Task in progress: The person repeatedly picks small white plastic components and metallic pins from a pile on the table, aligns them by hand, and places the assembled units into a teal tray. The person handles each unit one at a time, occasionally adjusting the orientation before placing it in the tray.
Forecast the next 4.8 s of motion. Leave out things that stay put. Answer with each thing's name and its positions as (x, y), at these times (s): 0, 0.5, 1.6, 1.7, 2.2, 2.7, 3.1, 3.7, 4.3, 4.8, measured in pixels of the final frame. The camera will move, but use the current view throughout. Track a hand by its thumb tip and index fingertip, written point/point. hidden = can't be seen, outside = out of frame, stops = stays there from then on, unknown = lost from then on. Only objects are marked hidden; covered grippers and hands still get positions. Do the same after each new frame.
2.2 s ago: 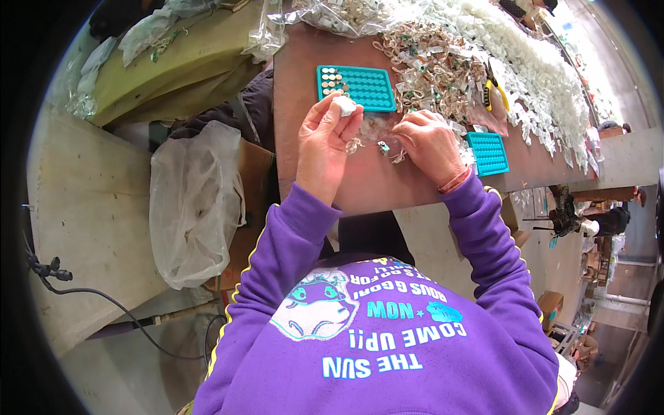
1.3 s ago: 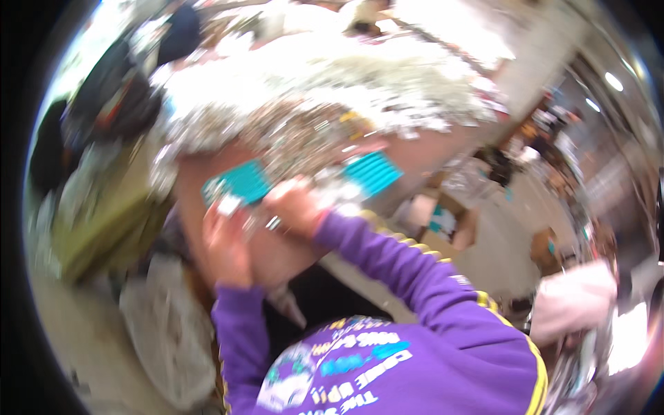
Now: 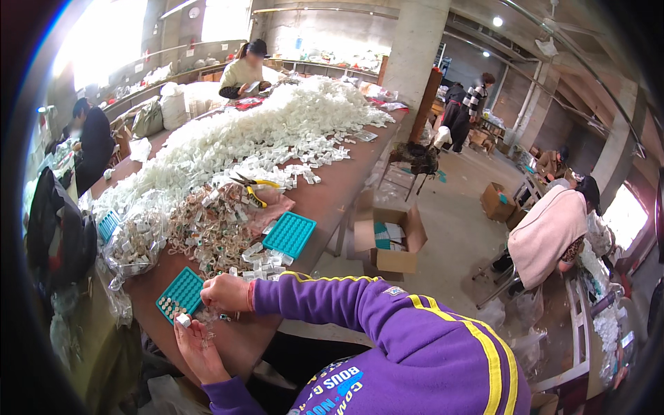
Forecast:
small white plastic battery case with wire: (184, 321) (192, 307) (196, 312) (198, 312) (203, 310) (207, 314) (207, 313) (205, 314) hidden hidden
left hand: (178, 325)/(178, 314) (184, 314)/(185, 302) (187, 315)/(189, 303) (189, 315)/(191, 304) (193, 313)/(197, 302) (198, 312)/(203, 305) (197, 312)/(203, 304) (199, 312)/(201, 304) (159, 244)/(152, 229) (177, 245)/(178, 242)
right hand: (213, 305)/(212, 304) (209, 295)/(208, 292) (217, 272)/(216, 269) (212, 273)/(212, 274) (205, 302)/(205, 299) (208, 307)/(206, 303) (209, 305)/(206, 304) (211, 312)/(207, 309) (257, 307)/(255, 304) (266, 317)/(262, 314)

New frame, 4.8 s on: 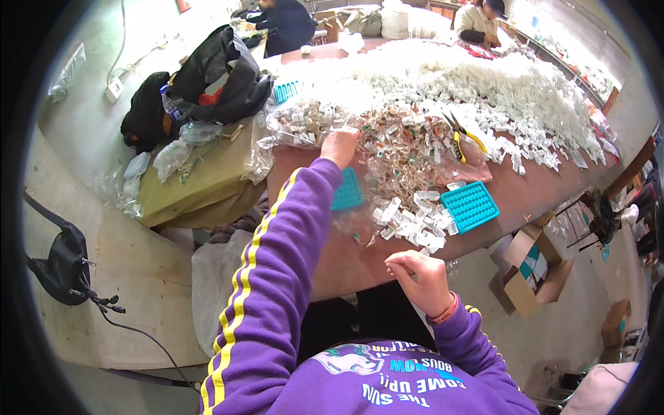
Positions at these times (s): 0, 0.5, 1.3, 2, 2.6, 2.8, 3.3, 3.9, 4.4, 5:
coiled wire with green circuit board: hidden hidden (362, 168) (353, 217) (359, 214) (362, 210) (361, 216) (359, 233) (362, 244) (364, 244)
left hand: (354, 142)/(356, 139) (369, 141)/(364, 131) (347, 175)/(350, 155) (323, 203)/(327, 196) (329, 207)/(333, 195) (338, 210)/(341, 200) (348, 223)/(349, 213) (348, 234)/(352, 223) (352, 240)/(356, 229) (356, 242)/(358, 231)
right hand: (392, 266)/(391, 261) (375, 271)/(375, 267) (372, 196)/(382, 168) (367, 207)/(366, 202) (380, 206)/(380, 199) (379, 211)/(380, 203) (378, 224)/(374, 220) (399, 204)/(383, 194) (372, 244)/(368, 248) (370, 255)/(372, 252)

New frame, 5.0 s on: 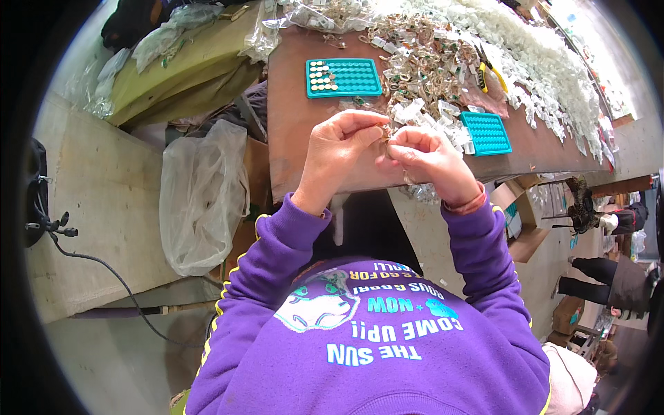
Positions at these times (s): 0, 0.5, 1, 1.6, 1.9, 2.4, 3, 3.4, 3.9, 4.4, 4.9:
coiled wire with green circuit board: (387, 136) (424, 135) (456, 133) (380, 107) (378, 119) (372, 126) (371, 144) (376, 159) (371, 159) (369, 151) (373, 159)
small white hinged plastic case: hidden (415, 108) (419, 86) (366, 94) (366, 102) (363, 112) (363, 128) (372, 140) (366, 141) (358, 136) (367, 139)
left hand: (378, 132)/(381, 120) (411, 116)/(402, 105) (422, 96)/(413, 85) (377, 114)/(365, 76) (372, 123)/(357, 107) (364, 130)/(359, 120) (359, 146)/(355, 139) (369, 161)/(360, 151) (368, 168)/(357, 155) (367, 156)/(355, 149) (372, 166)/(358, 154)
right hand: (393, 148)/(394, 146) (425, 140)/(430, 135) (461, 136)/(459, 131) (391, 105)/(383, 105) (385, 118)/(378, 120) (382, 130)/(377, 133) (379, 146)/(379, 152) (379, 164)/(381, 167) (381, 164)/(380, 164) (377, 154)/(375, 156) (380, 166)/(382, 165)

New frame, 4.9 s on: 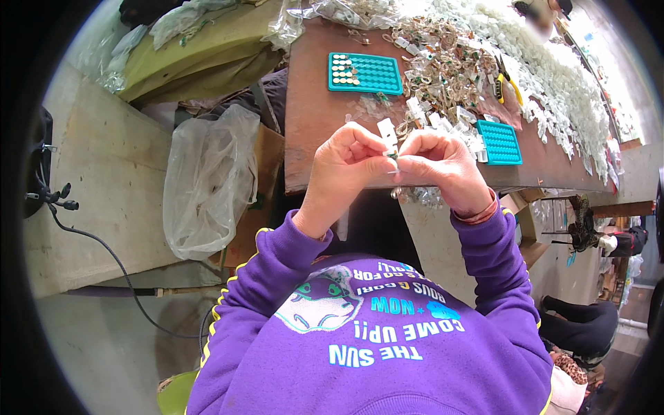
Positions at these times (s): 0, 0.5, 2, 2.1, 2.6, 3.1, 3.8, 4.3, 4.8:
coiled wire with green circuit board: (393, 157) (392, 158) (392, 183) (395, 174) hidden hidden hidden hidden hidden
small white hinged plastic case: (389, 136) (378, 130) (374, 126) (372, 124) (377, 136) (379, 138) (372, 124) (376, 126) (336, 103)
left hand: (391, 163)/(378, 150) (381, 146)/(371, 142) (378, 131)/(368, 132) (377, 131)/(368, 131) (375, 131)/(374, 138) (376, 137)/(375, 141) (377, 139)/(363, 134) (363, 134)/(367, 133) (328, 106)/(333, 105)
right hand: (399, 164)/(401, 163) (409, 140)/(396, 155) (389, 166)/(387, 164) (392, 160)/(391, 156) (387, 152)/(389, 148) (389, 151)/(391, 148) (389, 164)/(388, 160) (383, 162)/(380, 159) (377, 74)/(376, 69)

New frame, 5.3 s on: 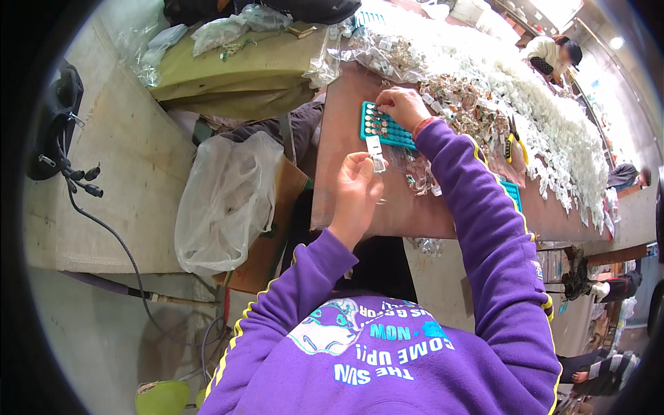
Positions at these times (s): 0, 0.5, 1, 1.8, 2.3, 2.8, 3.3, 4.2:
small white hinged plastic case: (376, 154) (375, 154) (378, 152) (386, 158) (377, 151) (379, 153) (382, 154) (398, 169)
silver button battery: (377, 108) (373, 109) (385, 143) (385, 160) hidden hidden hidden hidden
silver button battery: hidden hidden hidden hidden hidden (378, 112) (383, 155) hidden
left hand: (365, 158)/(370, 156) (364, 157)/(370, 156) (367, 158)/(371, 153) (377, 161)/(379, 159) (365, 156)/(371, 155) (369, 157)/(374, 156) (372, 158)/(375, 156) (383, 165)/(393, 160)
right hand: (380, 110)/(378, 104) (378, 107)/(375, 103) (393, 139)/(392, 135) (396, 160)/(391, 154) (390, 169)/(380, 150) (383, 111)/(381, 107) (391, 154)/(393, 150) (401, 157)/(397, 152)

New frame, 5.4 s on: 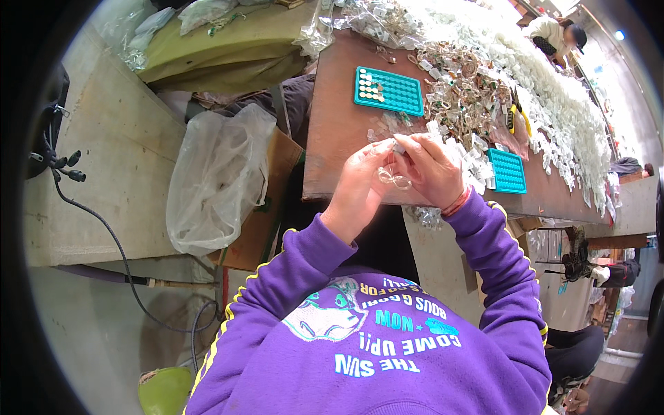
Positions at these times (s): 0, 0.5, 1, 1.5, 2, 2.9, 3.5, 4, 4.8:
small white hinged plastic case: (397, 147) (395, 147) (392, 139) (364, 126) (355, 125) (376, 132) (380, 135) (380, 137) hidden
left hand: (384, 145)/(398, 142) (388, 145)/(392, 141) (378, 136)/(386, 127) (351, 129)/(355, 113) (342, 128)/(346, 113) (359, 128)/(371, 119) (366, 130)/(380, 124) (377, 138)/(387, 133) (418, 66)/(422, 63)
right hand: (399, 155)/(396, 137) (399, 154)/(392, 135) (398, 152)/(392, 130) (393, 114)/(388, 110) (381, 130)/(379, 124) (388, 125)/(388, 121) (391, 135)/(392, 131) (397, 140)/(397, 125) (475, 209)/(473, 204)

